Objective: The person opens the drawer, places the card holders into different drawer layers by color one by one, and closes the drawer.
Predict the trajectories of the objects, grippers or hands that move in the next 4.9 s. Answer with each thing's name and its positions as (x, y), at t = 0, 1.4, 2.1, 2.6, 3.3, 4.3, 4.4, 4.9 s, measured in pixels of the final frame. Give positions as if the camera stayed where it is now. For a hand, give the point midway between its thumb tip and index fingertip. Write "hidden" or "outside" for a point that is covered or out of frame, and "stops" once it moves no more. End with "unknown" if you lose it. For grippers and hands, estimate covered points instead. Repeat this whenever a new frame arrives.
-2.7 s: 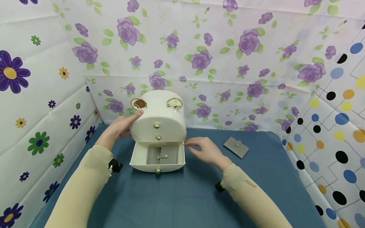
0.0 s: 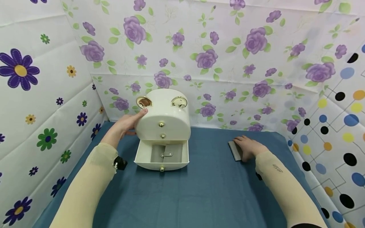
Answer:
gray card holder: (237, 151) (238, 151) (235, 152) (231, 151) (215, 153) (193, 157) (190, 157) (177, 157)
right hand: (235, 148) (233, 148) (230, 149) (225, 148) (210, 150) (188, 154) (186, 154) (173, 155)

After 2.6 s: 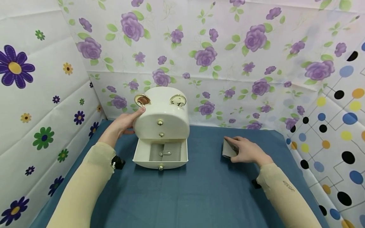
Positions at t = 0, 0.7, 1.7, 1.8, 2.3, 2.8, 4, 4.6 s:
gray card holder: (230, 149) (214, 152) (192, 156) (189, 155) (176, 156) (167, 156) (162, 150) (164, 147)
right hand: (224, 146) (209, 149) (187, 152) (184, 153) (172, 153) (164, 154) (161, 153) (158, 170)

